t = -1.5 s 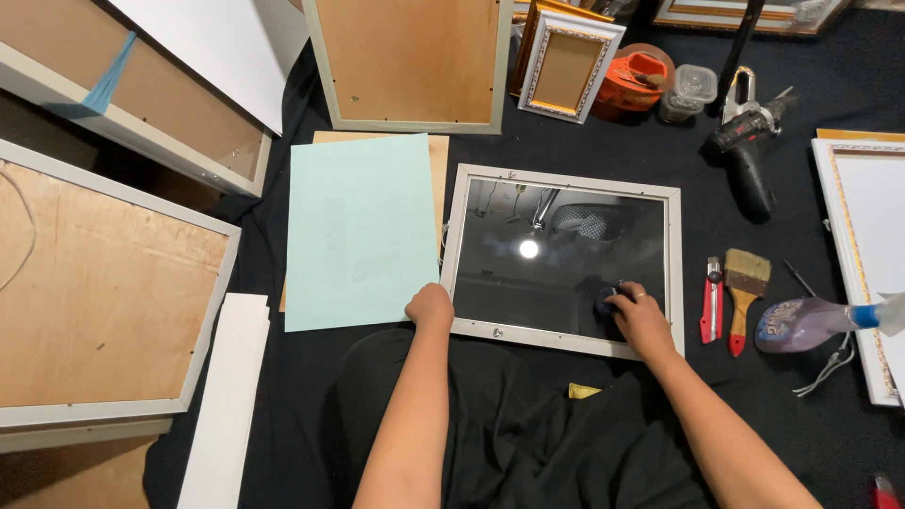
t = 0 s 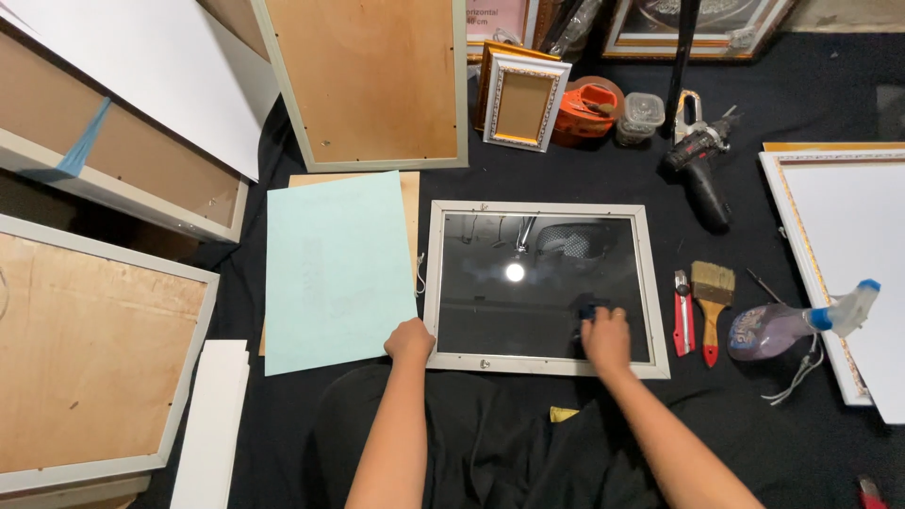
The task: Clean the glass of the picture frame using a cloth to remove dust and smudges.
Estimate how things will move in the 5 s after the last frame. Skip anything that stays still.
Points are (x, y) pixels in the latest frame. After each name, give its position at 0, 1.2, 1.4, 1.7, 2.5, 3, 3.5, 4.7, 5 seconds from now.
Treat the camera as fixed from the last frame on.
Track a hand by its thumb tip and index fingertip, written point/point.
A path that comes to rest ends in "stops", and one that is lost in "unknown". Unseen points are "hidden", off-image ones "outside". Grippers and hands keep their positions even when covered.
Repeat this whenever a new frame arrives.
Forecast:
dark blue cloth: (590, 312) (497, 296) (445, 302) (574, 266) (458, 245) (526, 243) (593, 270) (479, 327) (493, 341)
left hand: (427, 338)/(421, 341) (446, 337)/(433, 307) (442, 338)/(432, 311) (439, 338)/(431, 312) (431, 350)/(437, 316) (424, 347)/(430, 314) stops
right hand: (587, 323)/(597, 314) (495, 311)/(502, 288) (453, 318)/(444, 298) (579, 282)/(577, 258) (457, 260)/(453, 241) (530, 260)/(517, 238) (588, 275)/(599, 257) (480, 348)/(478, 321) (507, 357)/(487, 336)

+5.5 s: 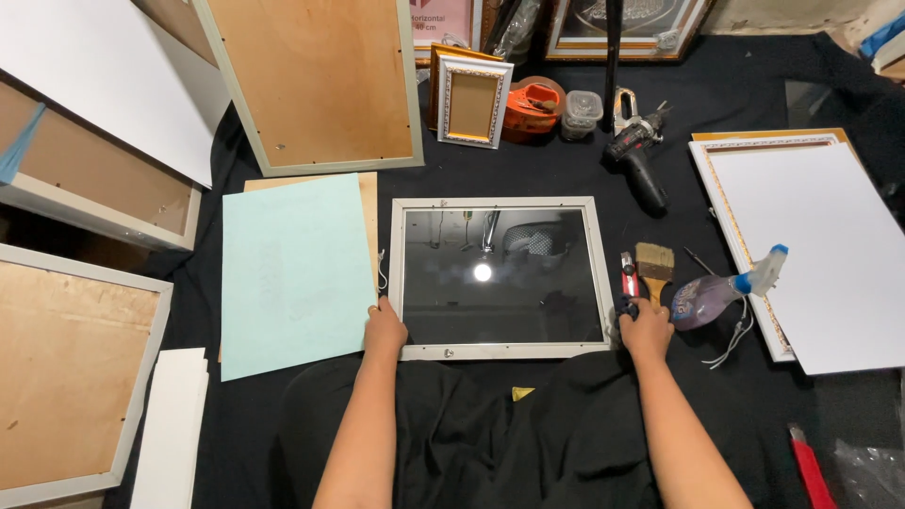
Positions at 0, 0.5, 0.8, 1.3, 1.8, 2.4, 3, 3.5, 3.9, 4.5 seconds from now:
dark blue cloth: (626, 310) (586, 310) (595, 309) (601, 309) (595, 314) (531, 307) (522, 332) (492, 298) (438, 323) (535, 297)
white picture frame with glass pane: (498, 276) (491, 269) (491, 271) (489, 273) (488, 268) (488, 261) (487, 268) (476, 281) stops
left hand: (394, 324)/(384, 300) (401, 336)/(381, 317) (424, 307)/(427, 306) (521, 371)/(527, 359) (514, 369)/(521, 353) (504, 400)/(498, 381) (484, 349)/(480, 330) (403, 337)/(395, 319) (401, 350)/(387, 340) (396, 346)/(393, 340)
right hand: (625, 315)/(632, 302) (598, 323)/(585, 306) (603, 312)/(598, 302) (610, 316)/(609, 308) (605, 322)/(598, 313) (539, 316)/(529, 296) (530, 333)/(515, 324) (493, 319)/(487, 294) (447, 334)/(431, 328) (530, 311)/(539, 290)

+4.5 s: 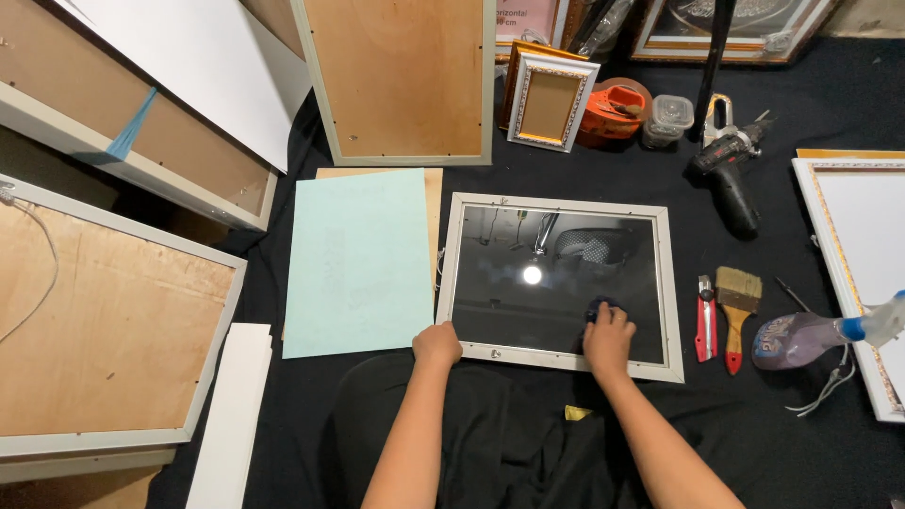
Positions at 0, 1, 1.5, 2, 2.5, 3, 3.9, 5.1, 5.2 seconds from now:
dark blue cloth: (600, 310) (611, 312) (524, 307) (566, 285) (584, 292) (503, 270) (652, 258) (465, 253) (464, 266)
left hand: (450, 344)/(447, 337) (447, 351)/(438, 341) (445, 352)/(446, 318) (447, 356)/(439, 323) (460, 357)/(448, 321) (458, 363)/(449, 327) stops
right hand: (592, 324)/(605, 304) (616, 331)/(611, 306) (511, 323)/(524, 298) (568, 306)/(566, 277) (574, 301)/(589, 282) (509, 289)/(503, 263) (660, 267)/(666, 247) (475, 272)/(461, 248) (475, 280)/(460, 260)

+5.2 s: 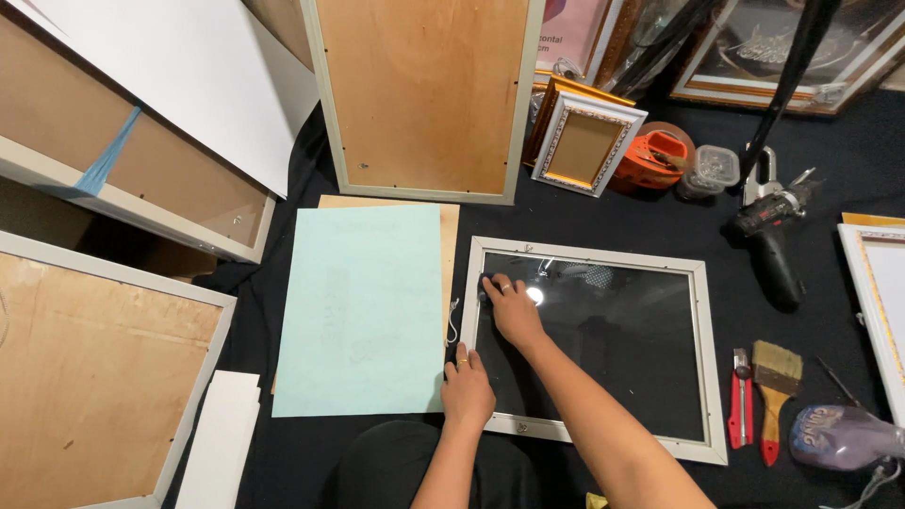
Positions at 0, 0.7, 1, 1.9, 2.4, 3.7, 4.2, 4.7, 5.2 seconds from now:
dark blue cloth: (491, 284) (650, 328) (487, 334) (595, 339) (491, 363) (506, 364) (655, 353) (479, 330) (673, 307)
left hand: (481, 387)/(470, 352) (482, 374)/(472, 342) (480, 379)/(470, 344) (458, 370)/(455, 357) (458, 374)/(452, 359) (448, 374)/(445, 346) (454, 378)/(451, 333) (452, 379)/(461, 331) (451, 383)/(460, 333)
right hand: (502, 300)/(487, 278) (642, 343)/(650, 319) (493, 356)/(482, 328) (586, 353)/(595, 332) (502, 373)/(490, 369) (520, 377)/(503, 363) (656, 363)/(661, 341) (486, 349)/(473, 326) (670, 319)/(679, 299)

